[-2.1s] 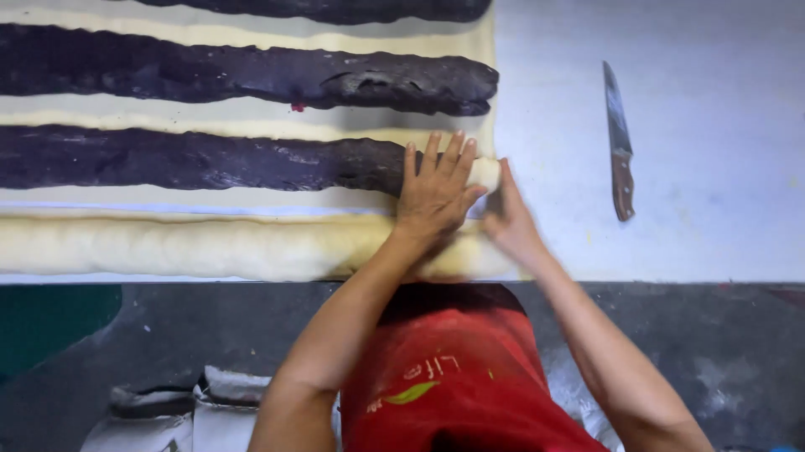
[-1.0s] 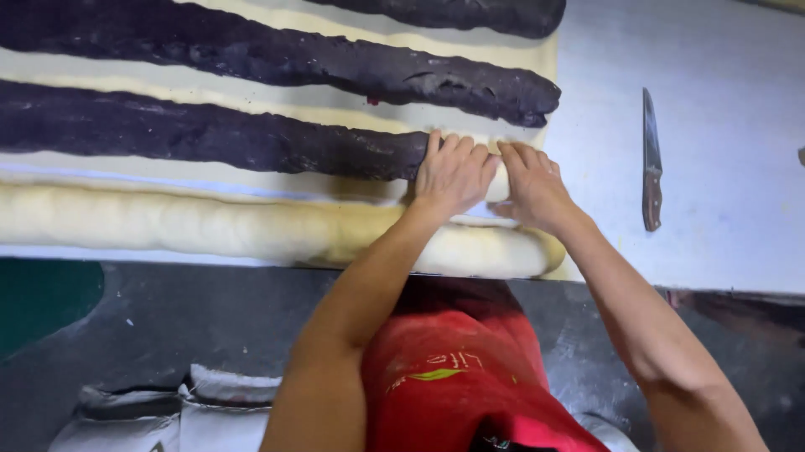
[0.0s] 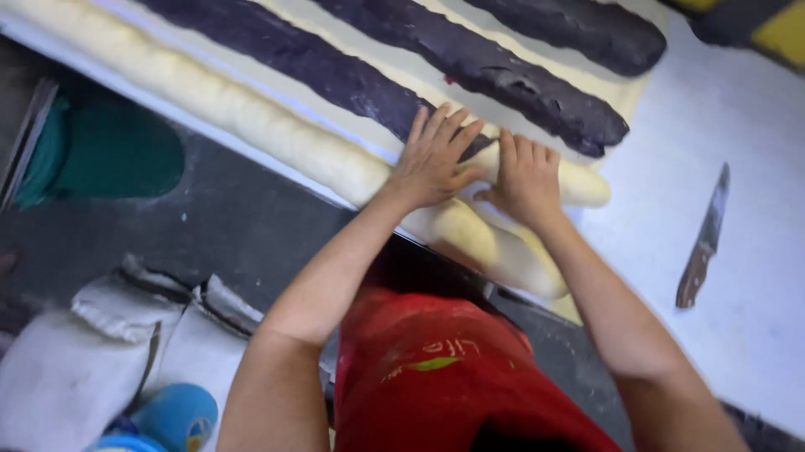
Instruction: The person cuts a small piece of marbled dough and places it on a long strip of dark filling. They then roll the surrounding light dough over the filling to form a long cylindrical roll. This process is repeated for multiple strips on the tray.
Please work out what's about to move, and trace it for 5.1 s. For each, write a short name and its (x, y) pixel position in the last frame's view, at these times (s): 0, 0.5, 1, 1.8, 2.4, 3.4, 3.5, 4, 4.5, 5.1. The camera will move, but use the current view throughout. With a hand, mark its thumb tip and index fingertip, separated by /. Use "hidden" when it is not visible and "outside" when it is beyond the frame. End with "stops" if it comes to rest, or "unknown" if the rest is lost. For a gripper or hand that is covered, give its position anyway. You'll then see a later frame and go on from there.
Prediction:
long pale dough roll with dark filling: (358, 98) (308, 67) (299, 65) (297, 56) (293, 47) (253, 25) (245, 19) (278, 42) (252, 19) (266, 26)
left hand: (483, 170)/(488, 120) (467, 149)/(460, 126) (433, 158)/(442, 116) (417, 121)/(409, 100) (392, 133)/(394, 98) (368, 48)/(362, 59) (357, 50)/(357, 51) (343, 77)/(342, 57) (309, 72)/(314, 24) (289, 68)/(299, 2)
right hand: (483, 206)/(509, 136) (469, 189)/(489, 130) (470, 178)/(478, 126) (426, 167)/(445, 113) (421, 160)/(430, 108) (354, 121)/(385, 60) (330, 113)/(371, 60) (365, 123)/(381, 73) (354, 94)/(365, 45) (319, 75)/(342, 18)

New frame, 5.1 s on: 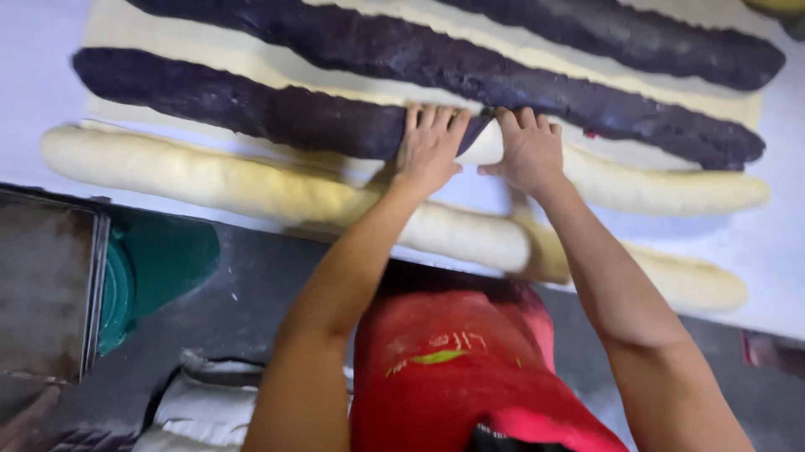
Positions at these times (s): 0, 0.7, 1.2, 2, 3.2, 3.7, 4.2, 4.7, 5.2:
long pale dough roll with dark filling: (415, 141) (454, 125) (395, 127) (412, 143) (404, 148) (409, 117) (347, 129) (345, 126) (328, 126)
left hand: (452, 177)/(464, 115) (451, 172)/(436, 107) (437, 131)/(412, 120) (416, 112)/(399, 115) (342, 163)/(339, 113) (335, 155)/(318, 79) (308, 123)/(298, 91) (283, 144)/(276, 84) (257, 100)/(248, 41)
right hand: (485, 175)/(499, 115) (470, 173)/(481, 101) (453, 183)/(458, 127) (402, 197)/(423, 125) (394, 172)/(385, 119) (362, 161)/(361, 79) (355, 155)/(353, 102) (326, 149)/(331, 94) (279, 149)/(285, 66)

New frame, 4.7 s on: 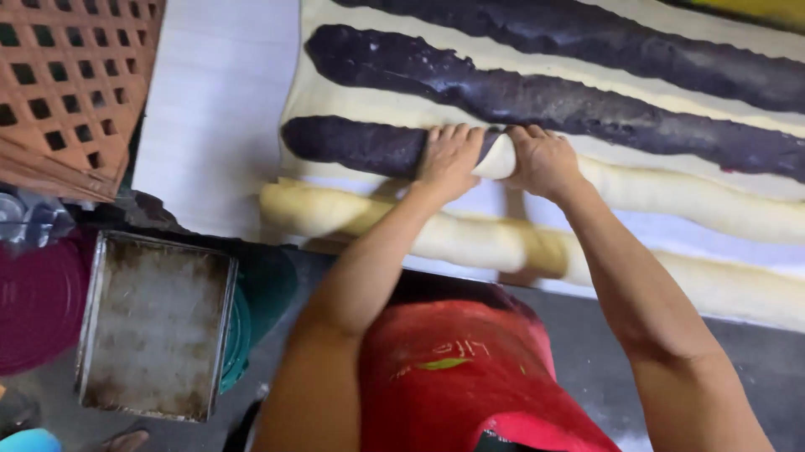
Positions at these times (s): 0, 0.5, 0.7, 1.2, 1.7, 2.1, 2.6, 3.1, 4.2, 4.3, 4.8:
long pale dough roll with dark filling: (538, 167) (542, 170) (526, 146) (514, 150) (539, 158) (541, 147) (490, 145) (480, 159) (459, 145) (457, 146) (453, 149)
left hand: (477, 186)/(480, 133) (475, 149)/(471, 99) (446, 161)/(446, 113) (451, 121)/(441, 96) (449, 146)/(427, 128) (418, 170)/(408, 96) (396, 160)/(387, 111) (359, 161)/(358, 92) (331, 115)/(316, 105) (327, 74)/(321, 90) (312, 147)/(308, 104)
right hand: (507, 187)/(514, 138) (476, 190)/(494, 118) (479, 166)/(487, 112) (449, 183)/(463, 110) (452, 186)/(454, 124) (436, 168)/(443, 96) (426, 171)/(426, 123) (390, 159)/(400, 96) (367, 163)/(365, 109) (346, 168)/(351, 90) (348, 142)/(346, 115)

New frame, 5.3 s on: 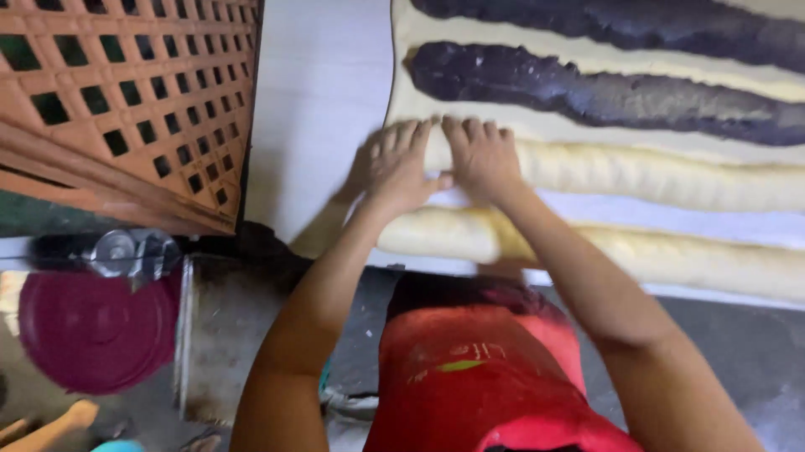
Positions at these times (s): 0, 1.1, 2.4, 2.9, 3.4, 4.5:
long pale dough roll with dark filling: (591, 168) (595, 174) (582, 174) (568, 165) (604, 174) (656, 160)
left hand: (439, 164)/(428, 122) (442, 109)/(437, 127) (408, 185)/(403, 123) (403, 141)/(379, 120) (416, 178)/(393, 112) (529, 205)/(542, 126)
right hand: (438, 186)/(448, 122) (427, 188)/(443, 135) (421, 187)/(415, 140) (401, 185)/(411, 120) (430, 196)/(439, 117) (549, 204)/(563, 133)

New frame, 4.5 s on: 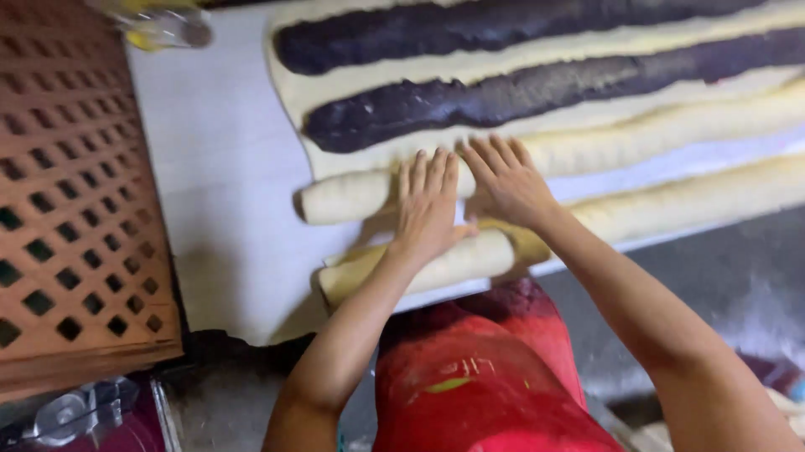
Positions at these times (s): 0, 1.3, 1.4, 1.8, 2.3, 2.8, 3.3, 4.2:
long pale dough roll with dark filling: (553, 153) (599, 154) (625, 153) (635, 158) (714, 132) (693, 145) (667, 150) (721, 141)
left hand: (461, 228)/(443, 156) (531, 197)/(532, 145) (552, 204)/(549, 131) (572, 191)/(579, 142) (684, 181)/(673, 118) (669, 173)/(679, 121) (677, 163)/(687, 121) (768, 156)/(780, 114)
right hand: (481, 216)/(467, 152) (573, 195)/(558, 135) (589, 201)/(587, 128) (610, 181)/(596, 144) (715, 165)/(708, 103) (726, 158)/(719, 121) (747, 152)/(742, 114) (789, 144)/(778, 113)

